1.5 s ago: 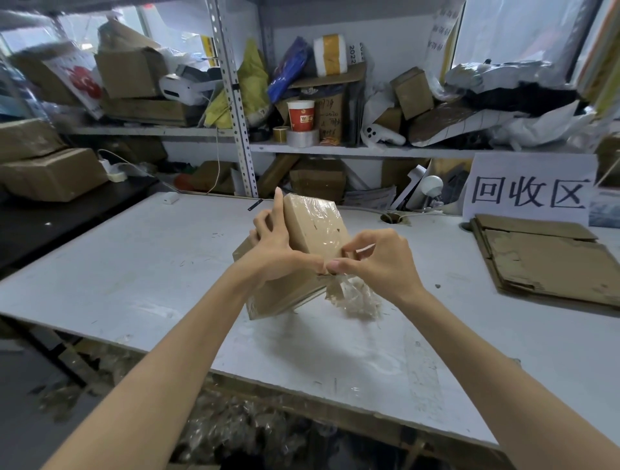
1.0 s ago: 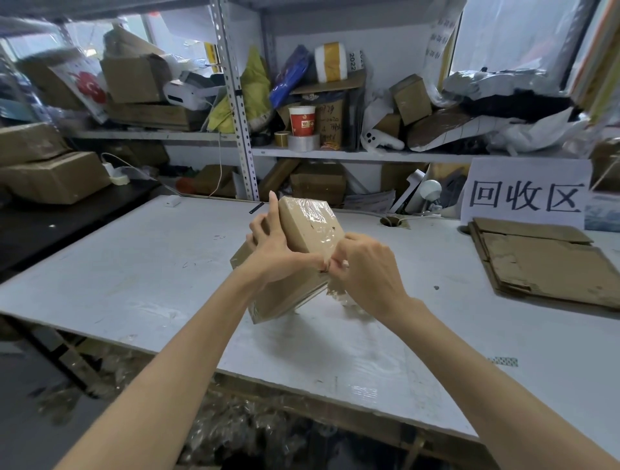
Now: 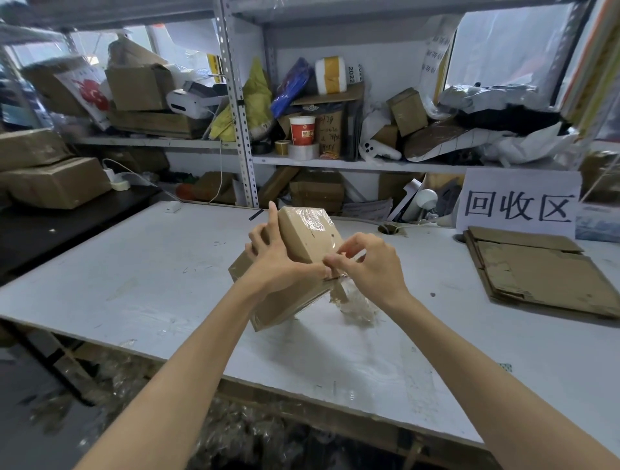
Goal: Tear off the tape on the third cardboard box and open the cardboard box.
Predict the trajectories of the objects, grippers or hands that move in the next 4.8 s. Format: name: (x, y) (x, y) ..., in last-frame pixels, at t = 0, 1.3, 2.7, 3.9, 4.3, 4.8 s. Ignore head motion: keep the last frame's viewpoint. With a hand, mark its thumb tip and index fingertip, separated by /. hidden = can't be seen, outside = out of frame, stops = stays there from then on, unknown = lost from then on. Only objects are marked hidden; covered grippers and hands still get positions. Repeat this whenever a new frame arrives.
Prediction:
small brown cardboard box: (289, 266) (290, 286) (300, 299) (297, 290) (303, 289) (302, 286)
clear packing tape strip: (323, 239) (338, 260) (344, 233) (324, 258) (325, 293) (318, 269)
left hand: (329, 269)/(270, 201) (300, 282)/(247, 222) (307, 250)/(254, 232) (305, 267)/(256, 232) (307, 263)/(270, 247) (306, 277)/(270, 252)
right hand: (326, 249)/(339, 253) (356, 244)/(344, 244) (347, 237)/(350, 235) (321, 275)/(323, 249) (324, 298)/(321, 289) (321, 280)/(331, 267)

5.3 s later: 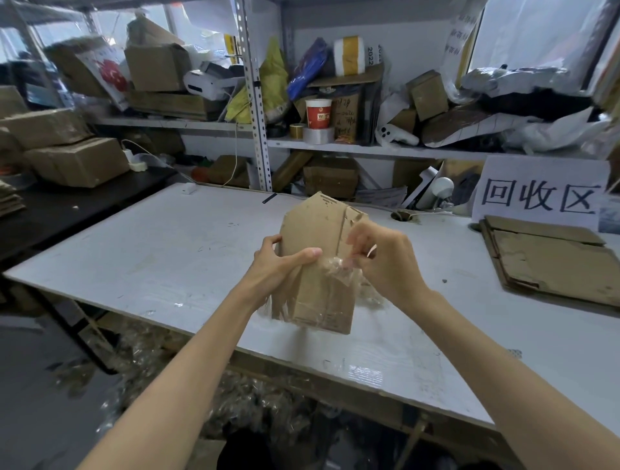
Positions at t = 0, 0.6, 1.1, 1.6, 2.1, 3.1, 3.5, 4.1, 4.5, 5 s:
small brown cardboard box: (317, 264) (299, 255) (304, 252) (298, 252) (304, 252) (293, 265) (307, 263) (305, 265) stops
clear packing tape strip: (339, 268) (330, 295) (339, 290) (343, 289) (330, 306) (339, 271) (350, 279) (334, 260) (361, 268) (360, 282)
left hand: (319, 248)/(286, 235) (306, 248)/(266, 240) (316, 252)/(268, 236) (321, 246)/(257, 244) (325, 243)/(264, 247) (323, 250)/(261, 227) (320, 261)/(291, 225) (319, 253)/(290, 234) (304, 251)/(285, 235) (309, 248)/(287, 235)
right hand: (349, 260)/(349, 248) (346, 284)/(333, 293) (328, 293)/(338, 278) (327, 296)/(331, 266) (344, 298)/(342, 299) (327, 269)/(355, 240) (362, 282)/(355, 270) (335, 258)/(336, 253) (367, 266)/(371, 264) (375, 285)/(366, 287)

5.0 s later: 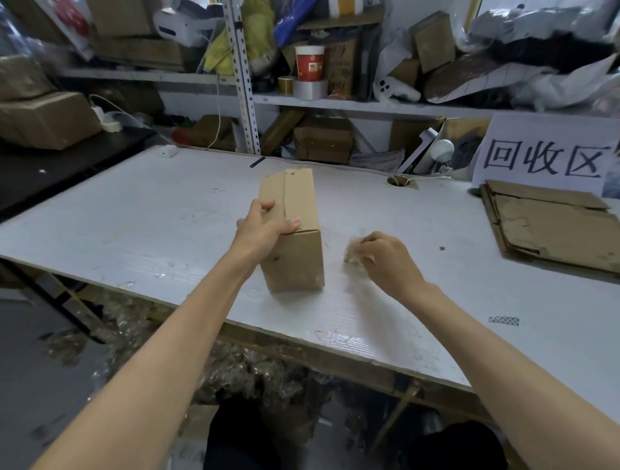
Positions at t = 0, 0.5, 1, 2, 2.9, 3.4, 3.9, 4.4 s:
small brown cardboard box: (292, 230) (287, 227) (290, 217) (279, 225) (279, 224) (271, 223) (280, 223) (277, 226)
clear packing tape strip: hidden hidden (302, 228) (308, 208) (318, 214) (334, 203) (333, 202) (321, 200)
left hand: (298, 213)/(274, 199) (286, 204)/(260, 179) (302, 269)/(261, 149) (298, 242)/(244, 149) (335, 246)/(277, 151) (289, 221)/(251, 149) (305, 224)/(263, 149) (311, 187)/(269, 151)
right hand: (370, 253)/(360, 255) (311, 246)/(319, 197) (346, 193)/(333, 182) (330, 188)/(317, 184) (324, 197)/(323, 201) (378, 201)/(378, 207) (346, 189)/(404, 172) (306, 195)/(320, 194)

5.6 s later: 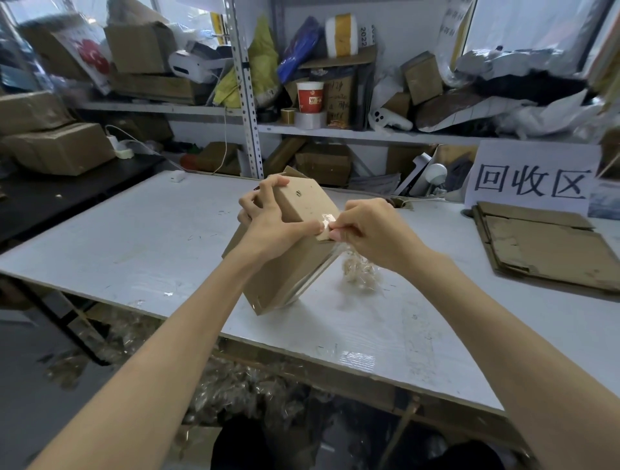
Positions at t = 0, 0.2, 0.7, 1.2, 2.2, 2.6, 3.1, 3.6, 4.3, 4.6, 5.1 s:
small brown cardboard box: (288, 244) (285, 244) (279, 246) (282, 245) (285, 240) (285, 244) (288, 239) (280, 251) (299, 253) (301, 252) (305, 255)
clear packing tape strip: (328, 227) (326, 226) (322, 229) (324, 228) (336, 226) (335, 241) (335, 260) (317, 248) (312, 221) (334, 208) (327, 204)
left hand: (318, 220)/(285, 181) (318, 221)/(284, 181) (313, 231)/(270, 185) (306, 227)/(266, 183) (320, 248)/(269, 190) (303, 249)/(256, 192) (307, 258)/(262, 193) (279, 219)/(230, 198) (302, 218)/(248, 196) (301, 220)/(250, 194) (313, 235)/(251, 193)
right hand: (329, 229)/(328, 229) (330, 227)/(328, 230) (324, 241)/(324, 228) (328, 223)/(331, 220) (326, 222)/(346, 218) (347, 237)/(345, 237) (335, 233)/(340, 226) (336, 228)/(333, 220) (309, 235)/(312, 215) (349, 203)/(353, 186) (329, 213)/(327, 206)

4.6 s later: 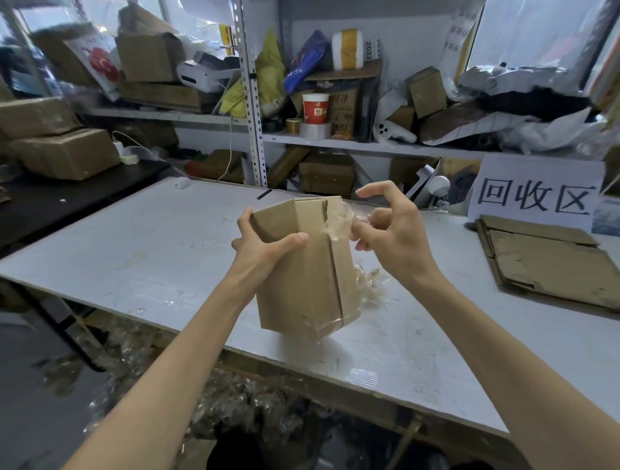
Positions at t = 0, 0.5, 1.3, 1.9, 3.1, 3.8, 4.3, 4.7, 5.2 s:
small brown cardboard box: (305, 266) (309, 268) (308, 267) (314, 267) (307, 257) (308, 252) (295, 247) stops
clear packing tape strip: (340, 222) (333, 218) (337, 235) (331, 261) (325, 252) (328, 261) (332, 274) (330, 286) (339, 276)
left hand: (306, 234)/(255, 205) (318, 249)/(256, 204) (312, 248)/(269, 207) (316, 263)/(288, 234) (314, 250)/(273, 228) (314, 259)/(272, 229) (302, 253)/(265, 233) (307, 253)/(264, 234) (309, 255)/(265, 235)
right hand: (355, 218)/(359, 201) (335, 227)/(333, 220) (335, 232)/(329, 234) (353, 244)/(335, 250) (329, 251)/(327, 247) (332, 257)/(336, 252) (325, 267)/(327, 264) (332, 277)/(327, 282) (329, 283)/(336, 274)

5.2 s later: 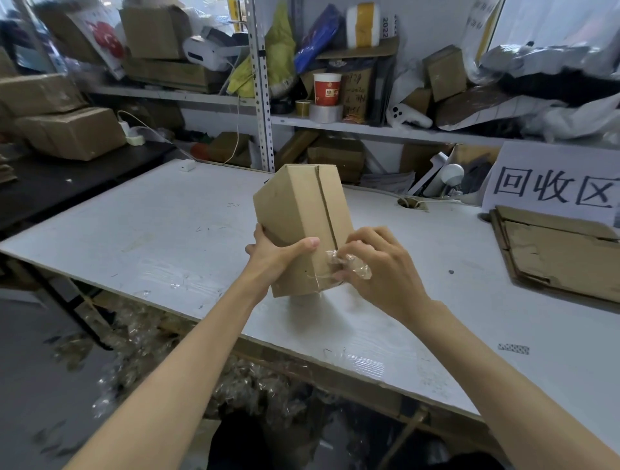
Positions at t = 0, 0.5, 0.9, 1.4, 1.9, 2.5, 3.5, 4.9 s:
small brown cardboard box: (304, 230) (306, 227) (312, 227) (302, 227) (299, 231) (298, 232) (296, 231) (319, 191)
clear packing tape strip: (349, 265) (359, 266) (342, 274) (354, 270) (345, 268) (343, 262) (372, 255) hidden
left hand: (318, 241)/(273, 220) (326, 234)/(272, 220) (331, 234)/(274, 222) (321, 220)/(276, 228) (307, 212)/(278, 230) (328, 227)/(265, 210) (310, 237)/(279, 214) (282, 183)/(276, 159)
right hand: (338, 271)/(346, 262) (351, 270)/(349, 255) (345, 282)/(348, 279) (333, 271)/(346, 260) (353, 266)/(364, 272) (351, 265)/(341, 253) (400, 254)/(394, 257) (337, 225)/(359, 187)

